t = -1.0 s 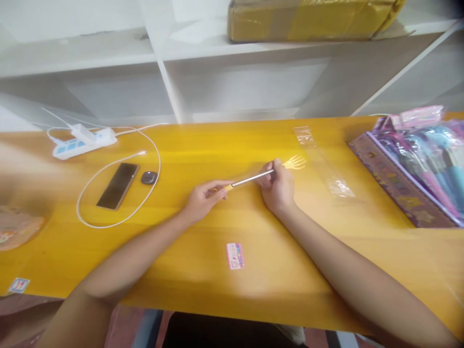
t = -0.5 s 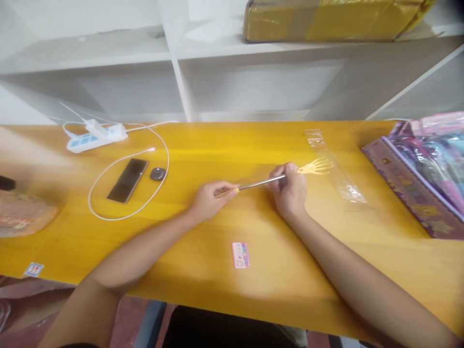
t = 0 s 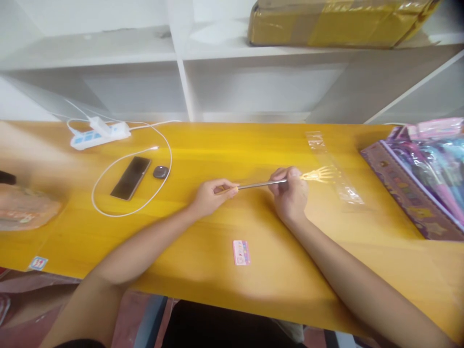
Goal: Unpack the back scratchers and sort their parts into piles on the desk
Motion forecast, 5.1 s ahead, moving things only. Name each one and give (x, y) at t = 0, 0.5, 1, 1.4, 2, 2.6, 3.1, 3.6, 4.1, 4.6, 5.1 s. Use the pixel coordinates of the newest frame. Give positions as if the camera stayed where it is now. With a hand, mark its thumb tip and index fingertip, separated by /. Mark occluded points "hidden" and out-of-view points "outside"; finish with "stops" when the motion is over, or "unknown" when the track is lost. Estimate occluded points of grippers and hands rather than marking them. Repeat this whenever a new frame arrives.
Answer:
yellow telescopic back scratcher: (271, 183) (273, 187) (255, 194) (253, 187) (253, 188) (255, 198) (287, 172) (331, 173) (289, 166) (264, 183) (252, 193)
left hand: (239, 191)/(237, 190) (238, 192)/(236, 190) (244, 201)/(237, 198) (244, 197)/(237, 195) (242, 195)/(240, 194) (246, 202)/(245, 201) (221, 174)/(220, 175) (216, 169)/(213, 167) (217, 169)/(217, 168) (234, 187)/(235, 185) (241, 195)/(240, 192)
right hand: (293, 169)/(277, 182) (296, 175)/(279, 188) (265, 183)/(250, 195) (273, 176)/(261, 185) (273, 181)/(274, 189) (273, 200)/(271, 201) (378, 172)/(364, 167) outside (389, 177)/(378, 160) (308, 190)/(295, 182) (268, 196)/(271, 196)

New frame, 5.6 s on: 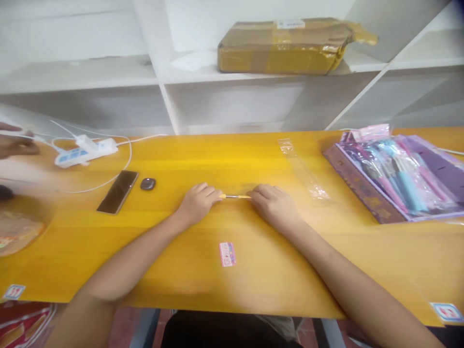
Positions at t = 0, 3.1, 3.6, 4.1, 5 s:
yellow telescopic back scratcher: (233, 196) (317, 181) (316, 184) (294, 176) (286, 173)
left hand: (222, 198)/(219, 197) (194, 177)/(199, 170) (197, 182)/(199, 180) (194, 175)/(193, 178) (185, 168)/(189, 159)

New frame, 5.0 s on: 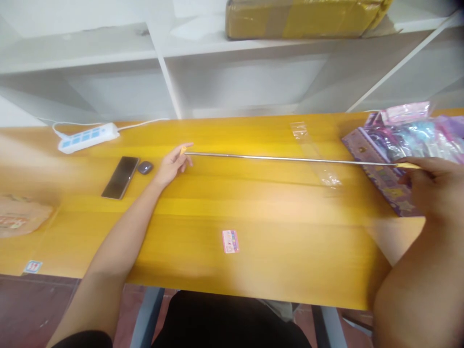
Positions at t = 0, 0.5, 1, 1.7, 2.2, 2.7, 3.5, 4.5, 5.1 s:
yellow telescopic back scratcher: (297, 159) (297, 158) (297, 163) (238, 188) (237, 193) (236, 191) (284, 151) (287, 153) (240, 180)
left hand: (187, 154)/(192, 145) (190, 157)/(192, 152) (197, 167)/(201, 164) (226, 192)/(231, 188) (228, 194)/(225, 193) (228, 194)/(229, 192) (183, 155)/(184, 155) (192, 161)/(194, 159) (224, 187)/(228, 181)

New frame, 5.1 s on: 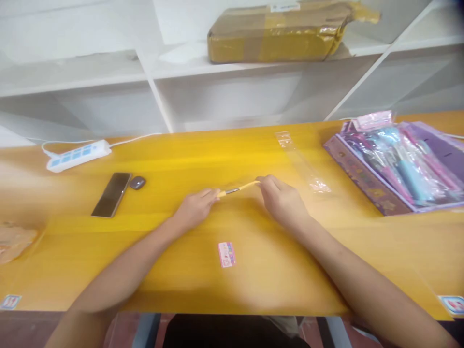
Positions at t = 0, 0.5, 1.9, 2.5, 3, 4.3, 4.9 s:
yellow telescopic back scratcher: (233, 190) (230, 194) (231, 181) (253, 184) (240, 194) (241, 198) (226, 191)
clear plastic sleeve: (302, 163) (302, 163) (214, 192) (178, 175) (202, 184) (205, 187) (194, 182)
left hand: (217, 199)/(221, 193) (215, 197)/(217, 195) (232, 206)/(232, 214) (191, 174)/(198, 177) (212, 189)/(211, 182) (212, 190)/(209, 191) (208, 184)/(206, 186)
right hand: (259, 187)/(254, 184) (250, 193)/(246, 194) (243, 198)/(233, 209) (257, 187)/(250, 194) (246, 200)/(241, 197) (248, 200)/(243, 196) (247, 197)/(252, 199)

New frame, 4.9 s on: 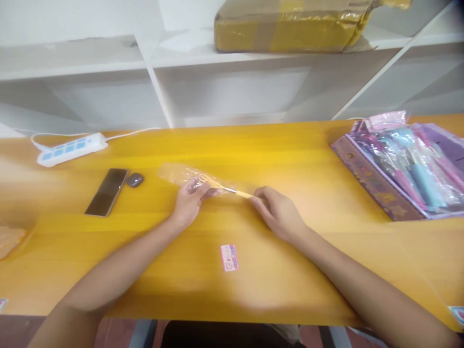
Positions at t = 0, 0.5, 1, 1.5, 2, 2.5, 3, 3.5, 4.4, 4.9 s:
yellow telescopic back scratcher: (229, 190) (219, 194) (209, 198) (206, 193) (209, 187) (212, 182) (206, 178) (213, 181) (227, 186) (225, 188)
clear plastic sleeve: (194, 180) (198, 186) (176, 182) (182, 175) (200, 179) (206, 174) (201, 172) (211, 182) (224, 176) (218, 177)
left hand: (211, 184)/(208, 185) (231, 203)/(228, 209) (233, 215)/(231, 205) (214, 188)/(218, 197) (235, 214)/(231, 226) (237, 223)/(235, 231) (234, 209)/(229, 217) (225, 200)/(228, 188) (239, 229)/(238, 209) (237, 221)/(234, 213)
right hand: (252, 197)/(257, 199) (247, 209)/(246, 204) (240, 216)/(243, 215) (242, 220)/(237, 217) (235, 224)/(241, 210) (234, 225)/(233, 214) (243, 219)/(234, 215) (240, 228)/(235, 229) (239, 220)/(239, 216) (242, 215)/(242, 206)

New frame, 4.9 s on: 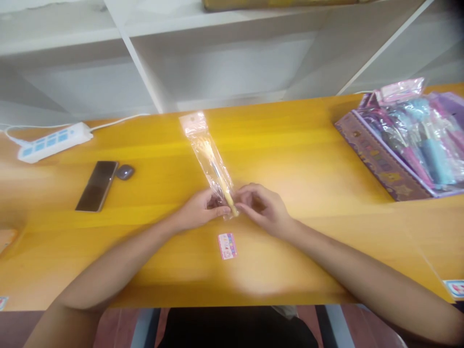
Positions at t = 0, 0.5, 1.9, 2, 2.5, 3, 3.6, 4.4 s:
yellow telescopic back scratcher: (219, 177) (221, 177) (196, 163) (197, 164) (201, 167) (203, 167) (205, 168) (234, 187)
clear plastic sleeve: (212, 164) (216, 166) (192, 157) (195, 158) (198, 159) (200, 160) (201, 161) (237, 181)
small pink label card: (227, 246) (227, 246) (227, 246) (227, 244) (237, 236) (243, 234) (245, 222) (259, 193)
left hand: (233, 211)/(230, 202) (236, 218)/(232, 211) (213, 184)/(208, 180) (213, 185)/(207, 179) (212, 187)/(209, 184) (215, 189)/(212, 184) (215, 191)/(215, 184) (226, 216)/(232, 214)
right hand: (238, 204)/(238, 195) (234, 215)/(247, 221) (232, 262)/(220, 231) (232, 259)/(222, 234) (241, 247)/(225, 229) (250, 242)/(240, 229) (249, 231)/(247, 215) (252, 199)/(250, 200)

